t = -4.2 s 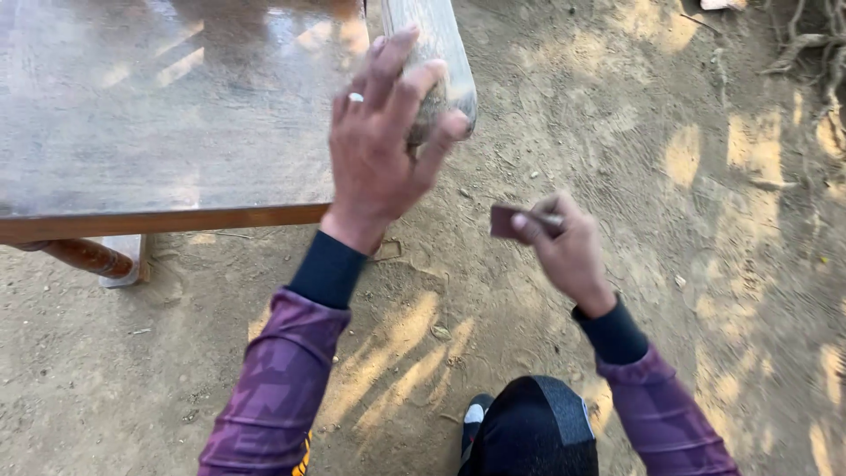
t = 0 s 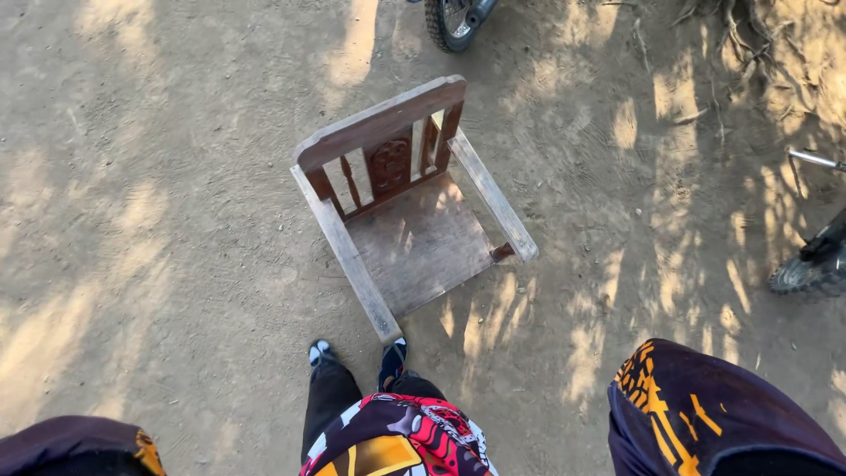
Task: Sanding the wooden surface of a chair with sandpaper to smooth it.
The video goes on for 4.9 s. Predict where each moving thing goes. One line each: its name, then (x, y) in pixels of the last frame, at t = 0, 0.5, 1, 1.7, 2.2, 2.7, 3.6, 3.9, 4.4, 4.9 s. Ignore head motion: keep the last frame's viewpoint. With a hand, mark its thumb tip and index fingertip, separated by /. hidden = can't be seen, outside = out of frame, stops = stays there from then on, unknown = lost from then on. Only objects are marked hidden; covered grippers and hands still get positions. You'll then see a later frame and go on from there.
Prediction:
folded brown sandpaper: hidden hidden (455, 307) (400, 120) (409, 123) (393, 126) (408, 124) (408, 120) (394, 121) (406, 118)

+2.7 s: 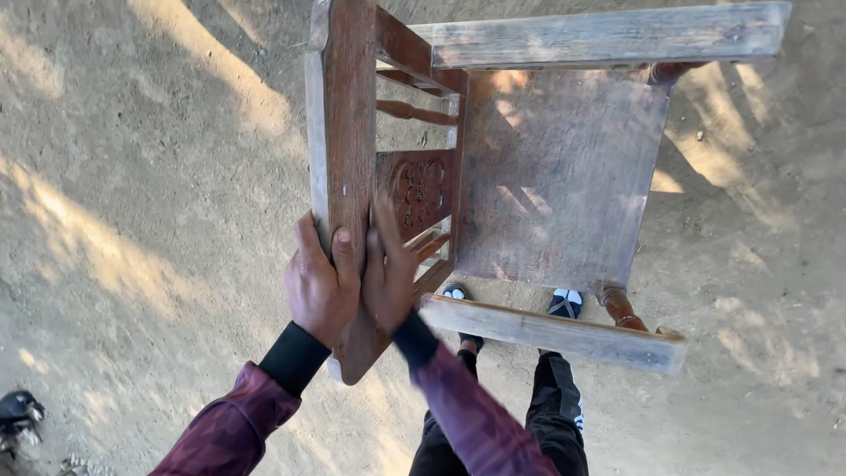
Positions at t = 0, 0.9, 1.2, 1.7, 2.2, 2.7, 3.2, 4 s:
folded brown sandpaper: (371, 214) (381, 173) (373, 175) (363, 213) (368, 167) (345, 223) (361, 178) (362, 164)
right hand: (373, 220)/(375, 185) (379, 195)/(380, 162) (372, 204)/(377, 168) (366, 212)/(370, 172) (368, 193)/(370, 161) (352, 217)/(357, 181) (361, 188)/(361, 157) (363, 193)/(364, 162)

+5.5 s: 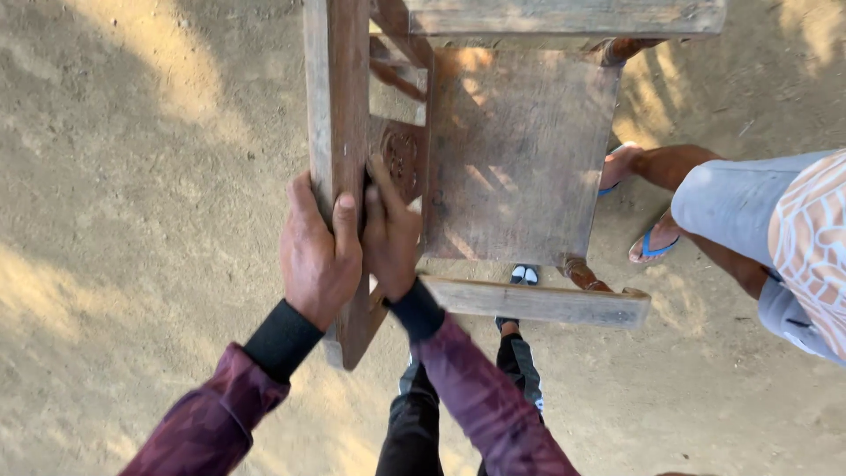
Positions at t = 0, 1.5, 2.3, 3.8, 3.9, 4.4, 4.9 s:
folded brown sandpaper: (369, 175) (376, 137) (369, 187) (374, 151) (385, 119) (385, 212) (387, 198)
left hand: (346, 193)/(325, 171) (356, 194)/(333, 174) (356, 200)/(333, 180) (365, 197)/(339, 177) (364, 198)/(340, 179) (367, 192)/(350, 181) (374, 193)/(358, 181)
right hand: (373, 174)/(378, 139) (375, 162)/(379, 126) (372, 202)/(376, 165) (374, 179)/(383, 143) (379, 152)/(388, 117) (388, 219)/(384, 183) (389, 224)/(391, 192)

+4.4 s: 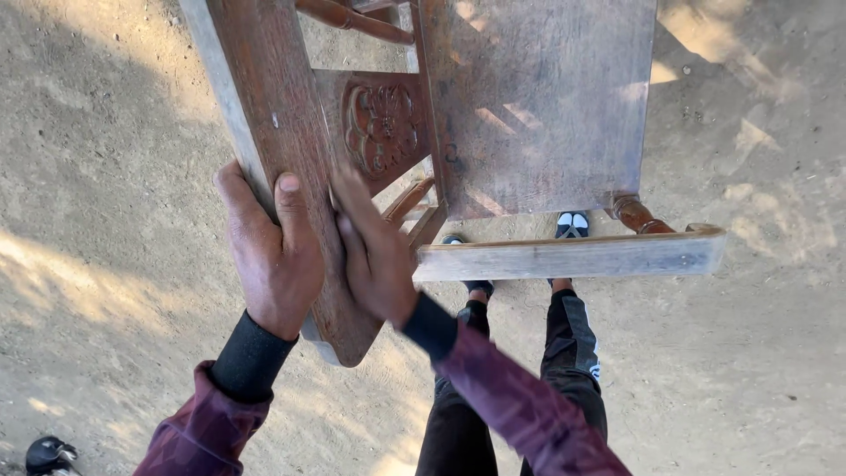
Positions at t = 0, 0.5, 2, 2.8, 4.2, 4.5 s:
folded brown sandpaper: (334, 196) (339, 177) (327, 138) (343, 187) (321, 85) (319, 85)
right hand: (342, 203)/(325, 159) (350, 207)/(341, 168) (339, 184)/(343, 138) (353, 212)/(347, 154) (340, 150)/(331, 90) (341, 148)/(334, 87)

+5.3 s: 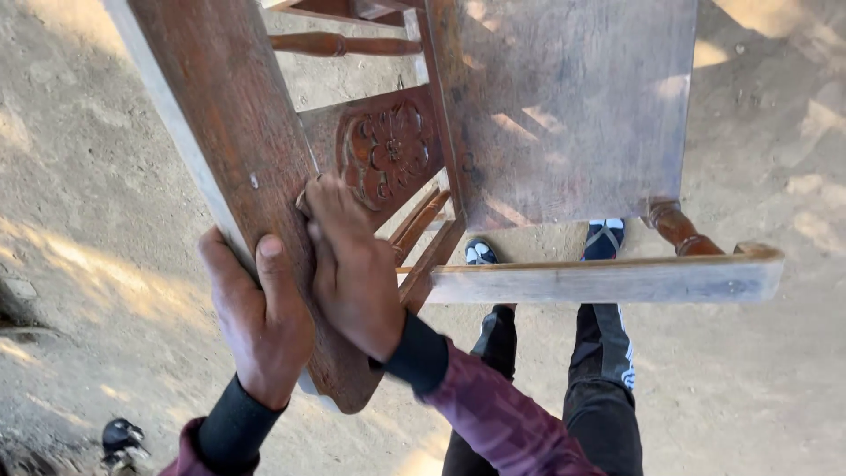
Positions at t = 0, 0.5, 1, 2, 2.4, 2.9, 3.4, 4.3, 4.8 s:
folded brown sandpaper: (307, 202) (293, 180) (292, 178) (440, 236) (329, 265) (336, 241) (325, 247) (332, 207) (322, 221)
left hand: (268, 241)/(250, 225) (265, 240)/(251, 224) (253, 243)/(253, 223) (248, 254)/(245, 233) (263, 261)/(253, 238) (262, 237)/(249, 226) (258, 241)/(240, 221) (269, 243)/(241, 218) (266, 239)/(237, 210)
right hand: (320, 212)/(318, 157) (313, 186)/(305, 136) (308, 178)/(299, 138) (447, 222)/(436, 208) (331, 295)/(337, 246) (346, 260)/(356, 220) (341, 263)/(342, 219) (329, 252)/(328, 208) (328, 266)/(328, 221)

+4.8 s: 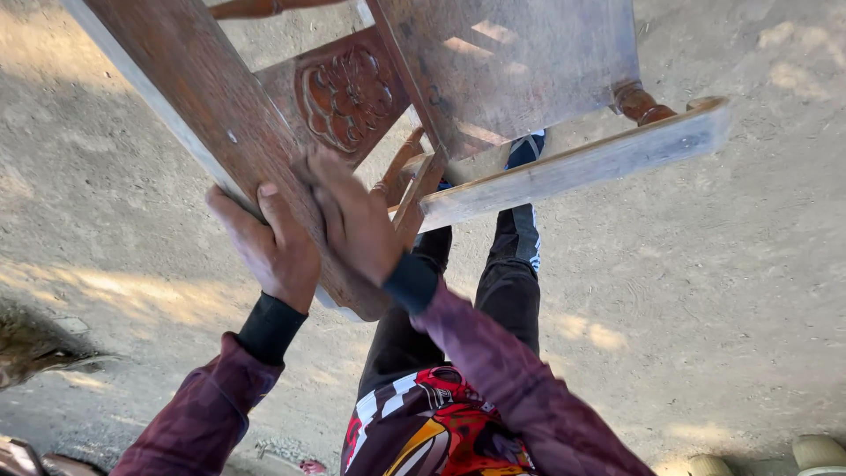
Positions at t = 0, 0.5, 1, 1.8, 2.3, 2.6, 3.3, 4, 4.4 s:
folded brown sandpaper: (305, 169) (309, 185) (286, 139) (264, 87) (265, 125) (266, 99) (313, 84) (278, 101) (324, 70)
left hand: (263, 188)/(235, 174) (266, 186)/(236, 175) (265, 186)/(242, 173) (271, 188)/(245, 176) (265, 190)/(248, 176) (267, 187)/(243, 174) (272, 192)/(253, 181) (274, 192)/(248, 178) (278, 191)/(240, 172)
right hand: (320, 205)/(310, 168) (318, 207)/(306, 170) (310, 176)/(297, 139) (282, 112)/(270, 72) (281, 139)/(262, 98) (282, 117)/(266, 77) (310, 88)/(303, 54) (299, 112)/(290, 69) (328, 78)/(322, 46)

